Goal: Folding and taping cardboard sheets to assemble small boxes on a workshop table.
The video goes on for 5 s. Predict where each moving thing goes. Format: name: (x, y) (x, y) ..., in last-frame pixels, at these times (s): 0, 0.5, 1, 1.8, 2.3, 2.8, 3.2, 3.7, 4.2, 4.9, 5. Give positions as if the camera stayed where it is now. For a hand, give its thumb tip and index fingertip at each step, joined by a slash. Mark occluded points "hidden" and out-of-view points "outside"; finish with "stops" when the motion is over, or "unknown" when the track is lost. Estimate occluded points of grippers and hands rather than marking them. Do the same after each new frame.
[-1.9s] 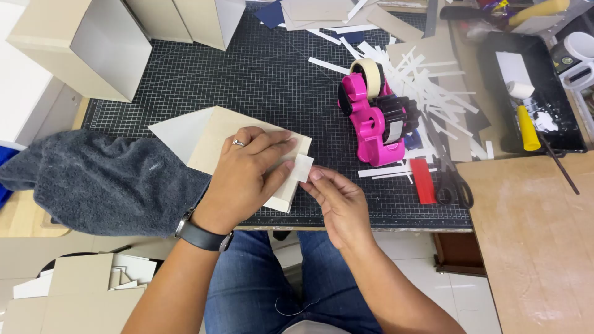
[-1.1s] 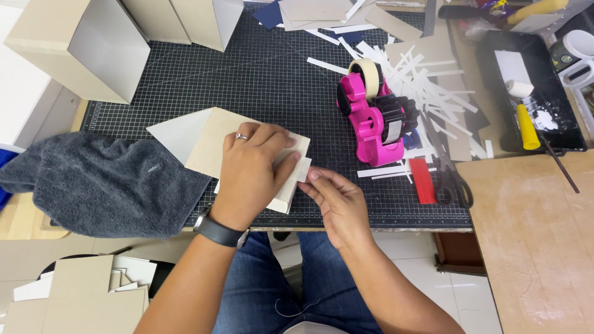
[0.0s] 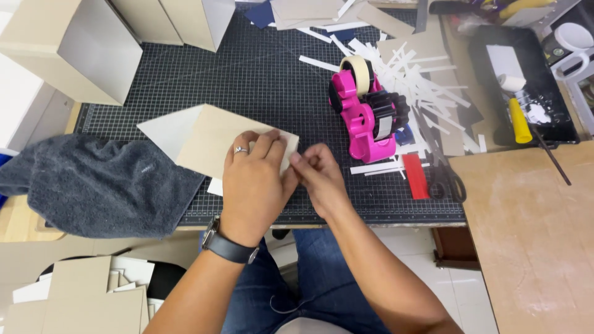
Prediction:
folded cardboard box blank: (223, 148) (220, 150) (230, 161) (228, 152) (230, 155) (216, 159) (237, 190) (206, 190) (203, 188) (214, 199) (226, 202)
red plastic scraper: (415, 176) (415, 176) (412, 172) (285, 162) (281, 143) (263, 175) (296, 110) (194, 214) (184, 259) (211, 222) (253, 174)
left hand: (290, 168)/(284, 141) (293, 160)/(285, 144) (278, 251)/(266, 231) (295, 170)/(298, 149) (294, 177)/(296, 162) (276, 201)/(278, 171) (252, 228)/(258, 196) (268, 233)/(270, 232) (265, 243)/(259, 258) (271, 245)/(264, 251) (270, 250)/(274, 244)
right hand: (296, 156)/(305, 159) (368, 163)/(379, 162) (403, 166)/(421, 166) (290, 167)/(285, 136) (288, 149)/(284, 127) (268, 180)/(269, 144) (302, 103)/(319, 59) (238, 206)/(223, 162) (241, 232)/(206, 212) (250, 212)/(232, 174) (271, 168)/(267, 131)

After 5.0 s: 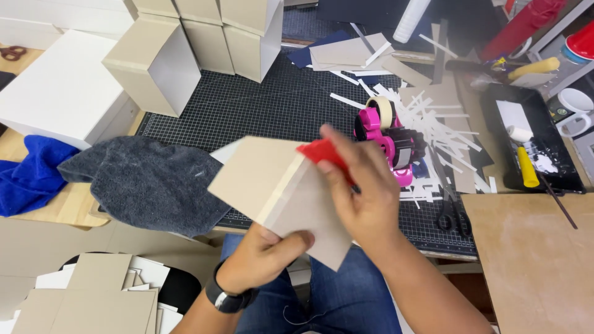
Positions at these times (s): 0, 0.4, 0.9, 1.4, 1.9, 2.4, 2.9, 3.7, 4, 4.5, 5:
folded cardboard box blank: (278, 193) (295, 204) (301, 219) (300, 219) (298, 218) (279, 181) (273, 159) (277, 175) (277, 176) (277, 173) (282, 173)
red plastic scraper: (325, 156) (373, 141) (395, 181) (362, 195) (365, 204) (389, 189) (335, 182) (334, 200) (336, 199) stops
left hand: (309, 237)/(313, 232) (299, 241)/(304, 227) (304, 255)/(307, 223) (331, 267)/(340, 251) (339, 281)/(341, 255) (332, 253)/(349, 234) (298, 201)/(310, 180) (310, 188)/(311, 180) (311, 187)/(308, 182) (297, 191)/(309, 180) (311, 185)/(312, 177)
right hand: (326, 163)/(332, 133) (372, 140)/(388, 103) (393, 179)/(407, 145) (350, 200)/(363, 163) (357, 202)/(369, 171) (387, 184)/(402, 162) (330, 181)/(337, 160) (328, 182)/(328, 168) (326, 178)/(325, 165) (332, 179)/(332, 165) (332, 178)/(331, 165)

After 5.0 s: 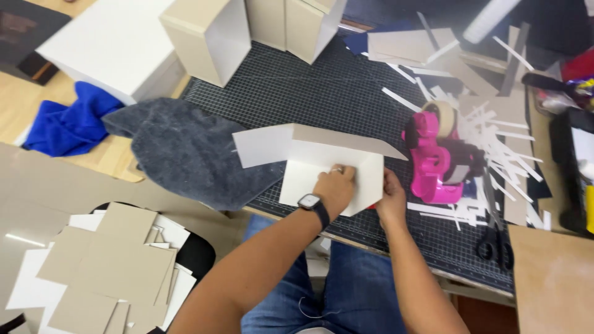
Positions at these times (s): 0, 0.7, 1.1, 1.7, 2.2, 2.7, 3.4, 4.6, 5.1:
folded cardboard box blank: (320, 162) (327, 162) (327, 161) (321, 162) (313, 163) (315, 165) (321, 167) (318, 163) (351, 168)
red plastic scraper: (376, 203) (373, 205) (375, 206) (377, 204) (376, 196) (378, 194) hidden (387, 197) (479, 226)
left hand: (349, 181)/(351, 173) (344, 188)/(347, 177) (344, 190)/(347, 180) (345, 186)/(345, 178) (344, 185)/(344, 178) (350, 184)/(348, 179) (352, 185)/(351, 179) (332, 200)/(347, 192) (372, 174)/(398, 128)
right hand: (373, 178)/(375, 164) (371, 184)/(374, 168) (371, 186)/(374, 168) (368, 181)/(367, 163) (367, 183)/(367, 167) (371, 179)/(376, 163) (374, 180)/(380, 168) (382, 191)/(396, 172) (481, 222)/(501, 211)

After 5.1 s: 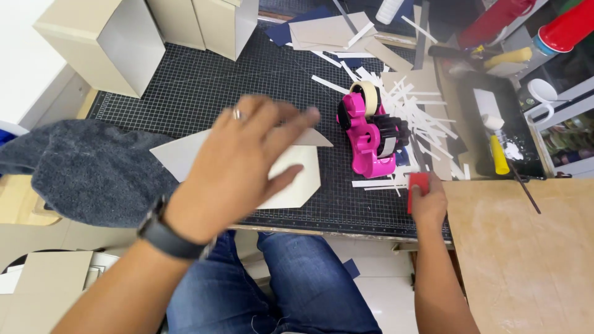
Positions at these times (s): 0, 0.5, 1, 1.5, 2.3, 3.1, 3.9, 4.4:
folded cardboard box blank: (278, 162) (279, 161) (286, 146) (279, 157) (286, 152) (298, 159) (294, 158) (294, 152)
long thin glue brush: (524, 188) (524, 188) (524, 188) (524, 188) (524, 188) (524, 188) (541, 176) (552, 168)
left hand: (302, 164)/(315, 113) (269, 125)/(295, 111) (229, 128)/(233, 124) (265, 214)/(228, 184) (316, 168)/(320, 136) (360, 171)/(338, 155) (353, 163)/(340, 162) (349, 152)/(335, 157)
right hand: (418, 186)/(433, 173) (310, 216)/(337, 176) (357, 137)/(365, 139) (320, 156)/(322, 136) (298, 211)/(297, 202) (334, 188)/(321, 167) (519, 183)/(537, 185) (561, 173)/(563, 174)

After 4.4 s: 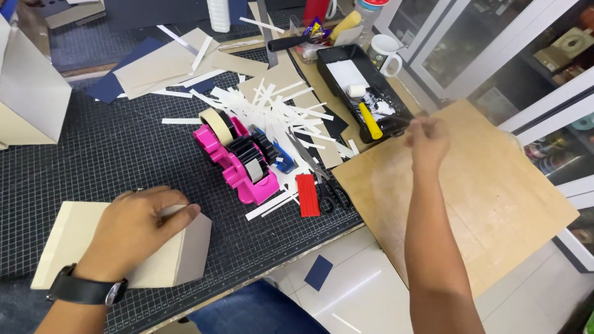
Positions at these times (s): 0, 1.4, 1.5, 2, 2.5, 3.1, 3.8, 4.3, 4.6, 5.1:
long thin glue brush: (407, 122) (408, 118) (410, 117) (447, 127) (290, 267) (264, 296) (263, 272) (268, 232) (271, 215) (276, 204)
left hand: (194, 209)/(184, 220) (192, 210)/(180, 221) (190, 211)/(181, 223) (197, 209)/(184, 213) (200, 200)/(193, 199) (204, 198)/(202, 200) (203, 194)/(198, 208) (185, 179)/(198, 210) (179, 176)/(199, 207) (176, 174)/(199, 206)
right hand: (417, 121)/(418, 122) (417, 109)/(409, 114) (421, 110)/(413, 113) (456, 116)/(446, 116) (315, 267)/(300, 256) (282, 297)/(269, 288) (280, 265)/(267, 261) (283, 226)/(271, 221) (291, 208)/(275, 209) (292, 197)/(279, 198)

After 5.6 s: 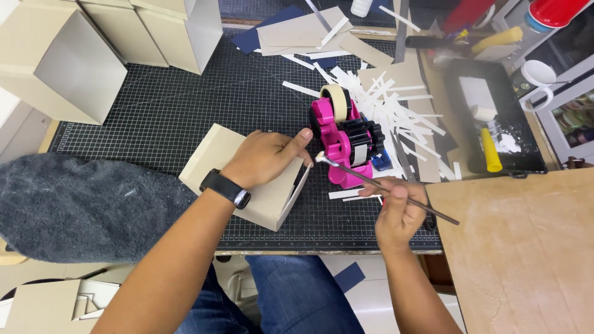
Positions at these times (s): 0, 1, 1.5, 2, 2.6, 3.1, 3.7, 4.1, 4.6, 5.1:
long thin glue brush: (387, 190) (368, 224) (369, 219) (382, 182) (382, 190) (390, 185) (379, 205) (361, 220) (361, 265) (354, 279)
right hand: (403, 191)/(385, 187) (374, 231)/(358, 220) (376, 228)/(359, 215) (404, 180)/(388, 179) (410, 188)/(391, 187) (416, 186)/(397, 184) (405, 202)/(380, 202) (381, 218)/(359, 219) (363, 277)/(355, 256) (357, 291)/(345, 270)

